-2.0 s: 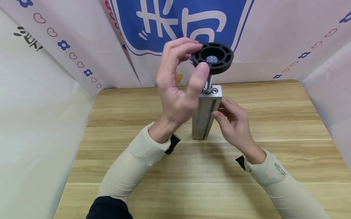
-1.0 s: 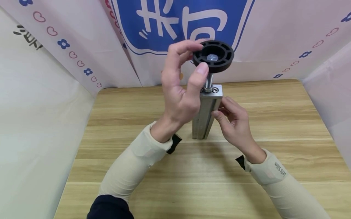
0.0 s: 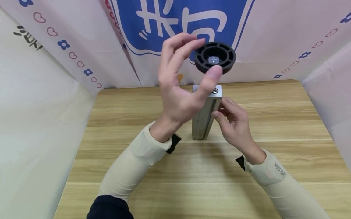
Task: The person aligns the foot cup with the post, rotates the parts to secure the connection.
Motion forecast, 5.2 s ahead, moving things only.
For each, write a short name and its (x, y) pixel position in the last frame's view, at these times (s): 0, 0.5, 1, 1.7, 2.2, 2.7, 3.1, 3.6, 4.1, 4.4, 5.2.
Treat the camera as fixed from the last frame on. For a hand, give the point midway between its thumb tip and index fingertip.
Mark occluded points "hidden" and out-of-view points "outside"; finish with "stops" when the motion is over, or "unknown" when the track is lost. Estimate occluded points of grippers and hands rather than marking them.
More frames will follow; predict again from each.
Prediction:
left hand: (205, 57) (208, 54) (194, 57) (189, 57) (194, 56) (211, 60) (212, 57) (198, 56) (192, 58) (190, 57) (202, 57)

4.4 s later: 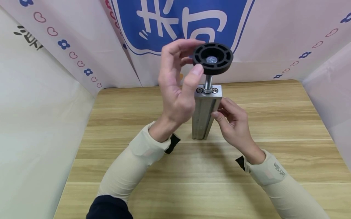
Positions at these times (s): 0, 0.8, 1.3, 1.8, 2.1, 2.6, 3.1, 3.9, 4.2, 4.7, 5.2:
left hand: (190, 57) (203, 57) (211, 56) (199, 58) (198, 58) (211, 57) (208, 56) (197, 57) (200, 58) (208, 58) (203, 56)

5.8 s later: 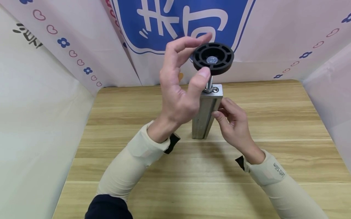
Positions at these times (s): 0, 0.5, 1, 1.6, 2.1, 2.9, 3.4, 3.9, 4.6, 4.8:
left hand: (196, 56) (204, 54) (205, 54) (196, 55) (199, 57) (206, 58) (197, 59) (194, 59) (206, 59) (210, 60)

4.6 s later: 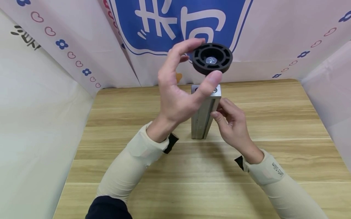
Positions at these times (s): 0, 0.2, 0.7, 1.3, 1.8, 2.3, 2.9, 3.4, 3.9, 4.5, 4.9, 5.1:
left hand: (203, 60) (207, 60) (215, 57) (202, 57) (197, 60) (198, 58) (196, 58) (208, 59) (211, 57) (200, 58) (195, 60) (195, 60)

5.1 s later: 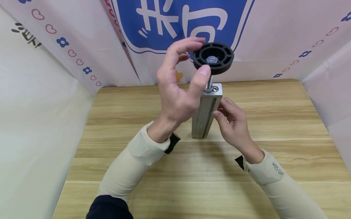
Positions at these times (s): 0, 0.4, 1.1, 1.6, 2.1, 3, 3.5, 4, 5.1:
left hand: (197, 59) (195, 57) (193, 56) (207, 55) (214, 57) (199, 52) (205, 53) (207, 54) (201, 55)

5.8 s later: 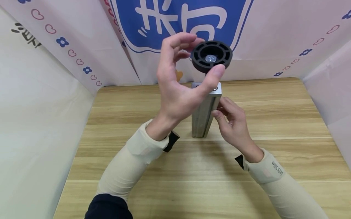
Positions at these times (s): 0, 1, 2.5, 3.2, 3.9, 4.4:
left hand: (201, 54) (198, 56) (196, 55) (195, 55) stops

